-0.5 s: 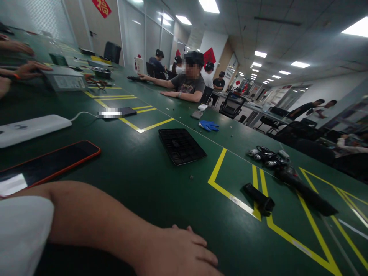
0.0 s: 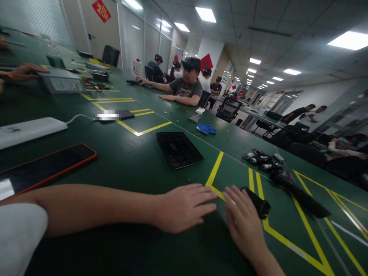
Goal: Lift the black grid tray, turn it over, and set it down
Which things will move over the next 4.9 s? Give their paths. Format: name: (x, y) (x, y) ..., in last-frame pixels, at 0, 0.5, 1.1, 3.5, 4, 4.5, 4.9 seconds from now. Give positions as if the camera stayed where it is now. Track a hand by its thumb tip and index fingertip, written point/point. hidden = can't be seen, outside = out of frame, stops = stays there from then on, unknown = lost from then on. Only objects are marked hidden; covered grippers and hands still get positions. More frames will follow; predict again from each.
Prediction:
black grid tray: (179, 149) (179, 149) (181, 149) (215, 209) (216, 208) (206, 177) (172, 142)
black plastic stand post: (258, 202) (249, 199) (252, 198) hidden hidden hidden (253, 198)
left hand: (199, 224)/(216, 210) (190, 176)/(195, 176) (178, 151)/(171, 146) (204, 190)/(200, 190) (203, 187)/(202, 181) (194, 175)/(194, 164) (169, 144)/(163, 141)
right hand: (227, 213)/(222, 196) (246, 200)/(248, 190) (249, 199)/(257, 191) unknown

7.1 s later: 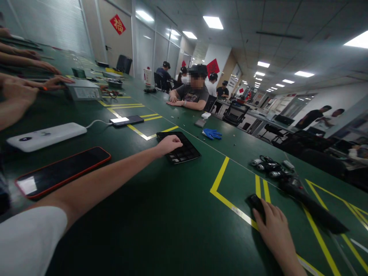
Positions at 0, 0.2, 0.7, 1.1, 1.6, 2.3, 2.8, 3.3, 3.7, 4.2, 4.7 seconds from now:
black grid tray: (179, 148) (179, 147) (201, 168) (215, 196) (215, 202) (214, 200) (214, 200) (213, 202) (212, 211) (201, 177) (180, 152)
black plastic stand post: (258, 206) (258, 207) (223, 198) hidden hidden hidden hidden hidden hidden (233, 202) (242, 202)
left hand: (181, 145)/(180, 145) (178, 148)/(170, 144) (192, 169)/(188, 162) (205, 196)/(204, 184) (194, 178)/(197, 178) (197, 191)/(199, 193) (203, 189)/(198, 191) (190, 182)/(195, 179) (199, 208)/(205, 185) (191, 178)/(191, 167) (185, 157)/(190, 154)
right hand: (255, 209)/(261, 201) (256, 209)/(261, 201) (223, 202)/(224, 191) unknown

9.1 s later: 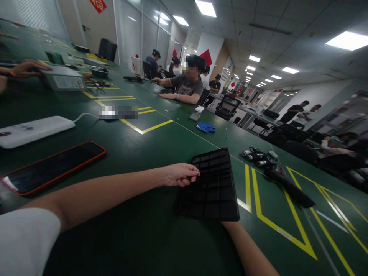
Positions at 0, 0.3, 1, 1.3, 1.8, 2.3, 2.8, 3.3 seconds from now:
black grid tray: (208, 186) (208, 187) (210, 188) (210, 186) (170, 142) stops
left hand: (200, 176)/(198, 176) (201, 177)/(198, 176) (199, 182)/(200, 171) (199, 183)/(198, 172) (170, 143)/(161, 141) (190, 176)/(201, 173) (202, 211)/(206, 210) (188, 169)/(187, 169)
right hand: (209, 181)/(209, 175) (211, 184)/(211, 177) (214, 185)/(212, 179) (210, 186)/(210, 179) (242, 186)/(244, 179) (204, 195)/(202, 183) (241, 184)/(245, 178) (241, 186)/(245, 180)

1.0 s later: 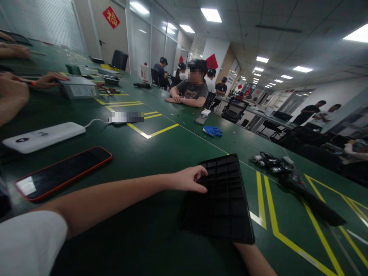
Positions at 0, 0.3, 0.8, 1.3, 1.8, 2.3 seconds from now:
black grid tray: (219, 198) (218, 194) (176, 146) stops
black plastic stand post: hidden hidden (256, 195) (261, 200) (256, 195) (255, 195)
left hand: (206, 190)/(206, 177) (205, 192)/(204, 178) (176, 147)/(167, 144) (196, 182)/(208, 180) (209, 224)/(214, 222) (193, 174)/(193, 175)
right hand: (222, 194)/(220, 187) (218, 195)/(218, 186) (254, 195)/(256, 187) (212, 204)/(208, 190) (253, 193)/(257, 186) (253, 195)/(257, 188)

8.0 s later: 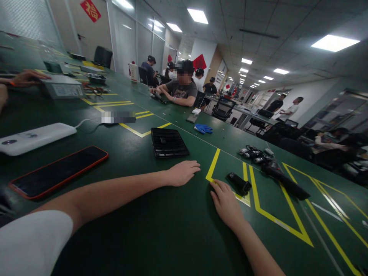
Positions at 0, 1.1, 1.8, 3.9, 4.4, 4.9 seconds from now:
black grid tray: (169, 143) (169, 143) (169, 143) (208, 182) stops
left hand: (193, 175)/(201, 172) (191, 166)/(192, 168) (174, 134)/(174, 137) (196, 173)/(194, 171) (195, 174)/(194, 177) (199, 172)/(191, 176)
right hand: (213, 192)/(210, 183) (236, 182)/(239, 177) (236, 183)/(240, 177) unknown

